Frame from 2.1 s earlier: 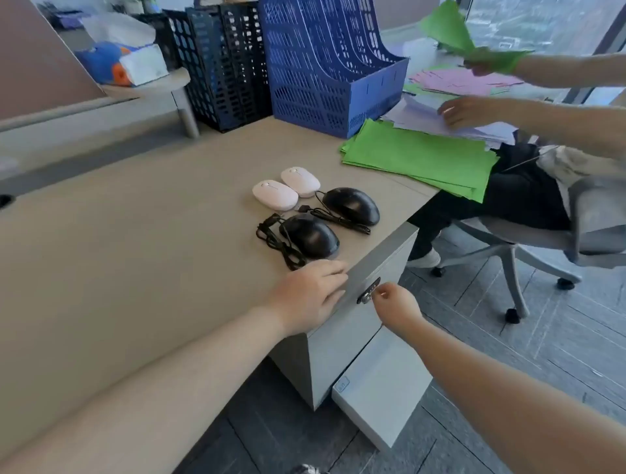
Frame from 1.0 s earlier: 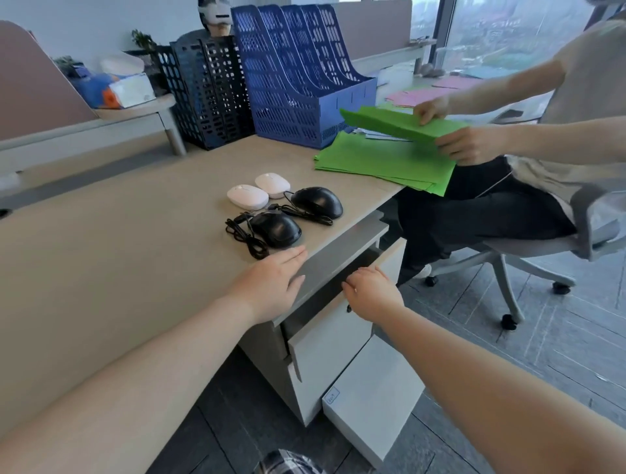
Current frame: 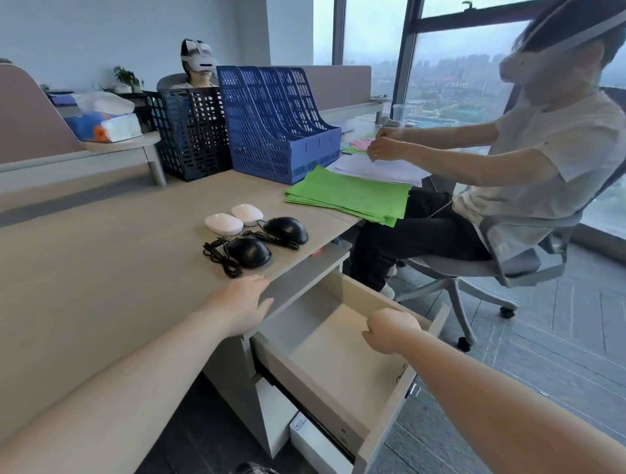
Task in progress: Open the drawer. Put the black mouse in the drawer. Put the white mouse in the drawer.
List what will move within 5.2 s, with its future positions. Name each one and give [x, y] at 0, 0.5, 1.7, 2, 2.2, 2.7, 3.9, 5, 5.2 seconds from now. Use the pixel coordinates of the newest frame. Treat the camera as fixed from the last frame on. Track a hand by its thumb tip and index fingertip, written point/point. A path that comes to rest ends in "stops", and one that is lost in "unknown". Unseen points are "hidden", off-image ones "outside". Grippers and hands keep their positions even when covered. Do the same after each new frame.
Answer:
black wired mouse: [247, 251] [251, 252] [303, 263] [339, 313] [331, 326] [309, 342] [325, 345] [308, 333] [308, 333]
black wired mouse: [286, 231] [286, 231] [340, 259] [361, 290] [357, 305] [330, 319] [336, 317] [327, 315] [327, 315]
left hand: [270, 295]/[268, 281] [272, 267]/[248, 232] [290, 273]/[305, 253] [331, 327]/[341, 302] [327, 337]/[332, 317] [306, 346]/[306, 329] [323, 326]/[310, 318] [245, 230]/[210, 211] [249, 227]/[212, 207]
right hand: [367, 328]/[380, 339] [286, 246]/[294, 221] [330, 270]/[328, 249] [350, 301]/[351, 281] [350, 315]/[351, 299] [327, 327]/[325, 310] [332, 311]/[330, 306] [244, 211]/[261, 204] [233, 212]/[255, 198]

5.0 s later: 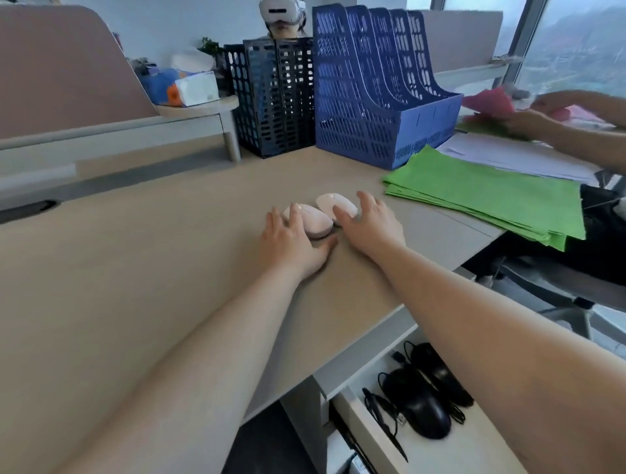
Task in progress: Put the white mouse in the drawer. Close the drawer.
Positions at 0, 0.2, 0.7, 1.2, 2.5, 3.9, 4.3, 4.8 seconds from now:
cabinet drawer: [450, 445] [450, 445] [450, 445] [450, 445] [450, 445] [440, 417] [413, 382] [392, 362]
white wireless mouse: [310, 220] [313, 220] [324, 241] [434, 335] outside [427, 426] [427, 426] hidden
white wireless mouse: [335, 206] [334, 205] [353, 222] [484, 319] [519, 463] [461, 407] [461, 407] hidden
left hand: [337, 232]/[291, 201] [340, 228]/[293, 195] [350, 256]/[301, 211] [471, 363]/[398, 276] outside/[467, 424] [381, 291]/[356, 267] [350, 279]/[325, 253] [350, 277]/[327, 250]
right hand: [337, 206]/[357, 196] [322, 205]/[349, 186] [347, 235]/[369, 226] [485, 332]/[514, 342] [501, 473]/[509, 435] [539, 400]/[535, 384] [487, 375]/[474, 371] [453, 349]/[439, 352]

